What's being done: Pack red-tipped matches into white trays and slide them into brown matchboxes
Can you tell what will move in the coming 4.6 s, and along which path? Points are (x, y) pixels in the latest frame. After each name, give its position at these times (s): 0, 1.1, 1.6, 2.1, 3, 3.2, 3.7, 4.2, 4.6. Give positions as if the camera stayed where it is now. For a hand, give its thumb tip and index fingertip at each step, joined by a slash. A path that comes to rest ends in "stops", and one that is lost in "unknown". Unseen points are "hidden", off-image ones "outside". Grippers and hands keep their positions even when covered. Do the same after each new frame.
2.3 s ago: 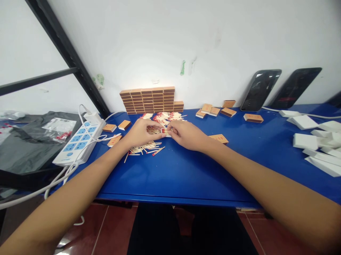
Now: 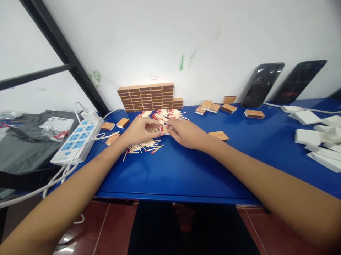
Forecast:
red-tipped match: (158, 149) (158, 149) (158, 149) (158, 149) (158, 149) (158, 149) (157, 151) (166, 138) (168, 124)
left hand: (165, 134)/(164, 129) (165, 135)/(164, 128) (165, 134)/(164, 129) (165, 135)/(164, 128) (165, 136)/(165, 128) (164, 133)/(163, 125) (162, 129)/(160, 122) (162, 129)/(160, 123) (164, 135)/(163, 126)
right hand: (169, 130)/(168, 131) (169, 130)/(167, 131) (169, 130)/(168, 131) (169, 130)/(168, 131) (169, 124)/(169, 128) (167, 127)/(167, 130) (162, 148)/(166, 150) (168, 136)/(171, 138) (171, 125)/(174, 129)

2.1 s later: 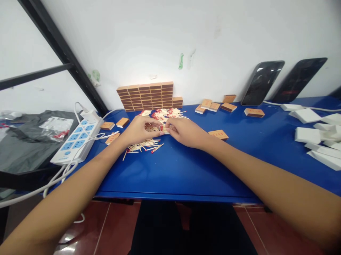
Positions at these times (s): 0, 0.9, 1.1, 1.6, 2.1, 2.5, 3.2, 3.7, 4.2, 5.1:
red-tipped match: (158, 148) (158, 148) (158, 148) (157, 151) (165, 138) (167, 124) hidden hidden hidden hidden
left hand: (165, 135)/(163, 128) (164, 136)/(164, 128) (163, 133)/(162, 125) (161, 129)/(160, 122) (162, 129)/(160, 123) (164, 135)/(162, 126) (162, 130)/(161, 125) (160, 129)/(161, 125) (160, 130)/(160, 125) (162, 132)/(160, 124)
right hand: (169, 130)/(168, 131) (168, 124)/(169, 128) (167, 127)/(167, 130) (161, 149)/(165, 150) (167, 136)/(170, 138) (171, 126)/(174, 129) (163, 132)/(167, 135) (158, 145)/(159, 148) (158, 146)/(161, 148) (172, 128)/(173, 131)

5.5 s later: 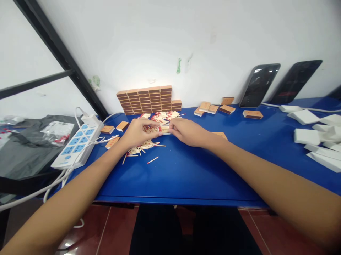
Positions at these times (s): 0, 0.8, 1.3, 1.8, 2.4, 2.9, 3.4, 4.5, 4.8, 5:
white tray filled with matches: (164, 130) (165, 131) (164, 132) (164, 133) (165, 132) (165, 132) (165, 132) (166, 132) (164, 125) (162, 121)
left hand: (163, 135)/(160, 127) (163, 136)/(162, 129) (162, 137)/(163, 132) (163, 136)/(163, 132) (163, 136)/(164, 132) (162, 135)/(163, 132) (163, 137)/(163, 131) (162, 136)/(162, 127) (159, 130)/(159, 121) (159, 128)/(157, 114)
right hand: (170, 130)/(172, 132) (169, 131)/(170, 135) (168, 132)/(170, 135) (169, 132)/(170, 135) (169, 132)/(171, 135) (169, 132)/(171, 135) (168, 130)/(171, 134) (181, 131)/(179, 132) (177, 136)/(184, 137) (175, 135)/(179, 138)

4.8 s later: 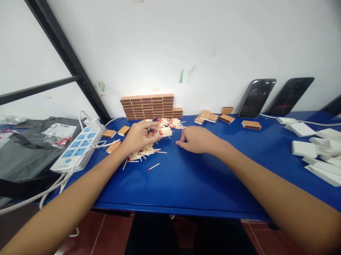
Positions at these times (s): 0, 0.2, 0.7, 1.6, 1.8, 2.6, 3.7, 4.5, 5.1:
white tray filled with matches: (165, 132) (164, 128) (163, 127) (166, 134) (167, 136) (172, 145) (166, 133) stops
brown matchbox: (200, 146) (200, 146) (200, 146) hidden hidden (197, 143) (208, 131) (183, 106) (176, 106)
red-tipped match: (180, 142) (175, 142) (151, 171) hidden hidden hidden hidden hidden hidden
left hand: (161, 137)/(161, 128) (160, 134)/(159, 121) (160, 134)/(158, 119) (162, 140)/(161, 127) (163, 142)/(162, 128) (171, 151)/(170, 144) (164, 139)/(162, 132) stops
right hand: (178, 143)/(184, 144) (176, 142)/(180, 145) (155, 170)/(158, 167) (173, 134)/(173, 136) (172, 136)/(173, 138) (199, 151)/(203, 143) (208, 138)/(206, 129) (187, 114)/(185, 109) (190, 107)/(191, 109)

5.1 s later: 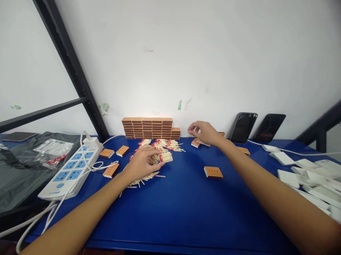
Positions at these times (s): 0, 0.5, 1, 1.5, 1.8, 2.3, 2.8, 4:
white tray filled with matches: (166, 157) (167, 157) (172, 162) (171, 165) hidden hidden hidden hidden
brown matchbox sleeve: (213, 172) (203, 159) (187, 161) (183, 165) (177, 177) (181, 128) (176, 129) (177, 127)
left hand: (164, 163)/(163, 154) (165, 163)/(164, 155) (170, 169)/(169, 160) (171, 174)/(171, 162) (174, 191)/(175, 164) (167, 163)/(166, 156) (167, 163)/(167, 159) (133, 140)/(131, 139)
right hand: (189, 131)/(189, 132) (204, 169)/(199, 159) (187, 169)/(183, 157) (184, 172)/(179, 159) (178, 188)/(172, 170) (182, 132)/(182, 126) (175, 130)/(178, 125) (214, 141)/(210, 138)

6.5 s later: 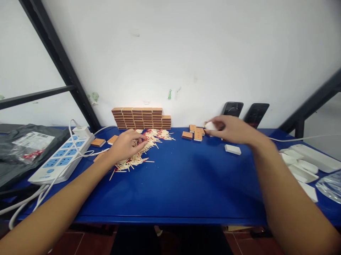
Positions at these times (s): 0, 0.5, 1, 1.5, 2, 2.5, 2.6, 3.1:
empty white tray: (212, 127) (162, 157) (162, 159) (161, 159) (163, 158) (161, 157) (160, 156) (160, 155)
few red-tipped matches: hidden (166, 140) (167, 141) (170, 147) stops
left hand: (148, 142)/(147, 142) (161, 165)/(160, 154) (161, 167)/(160, 160) (160, 168)/(159, 160) (163, 167)/(160, 160) (160, 163)/(158, 157) stops
right hand: (198, 134)/(199, 127) (168, 145)/(169, 142) (171, 141)/(172, 143) (177, 147)/(179, 149) (170, 147)/(171, 147) (172, 148)/(173, 149) (172, 148)/(173, 149) (175, 147)/(175, 149)

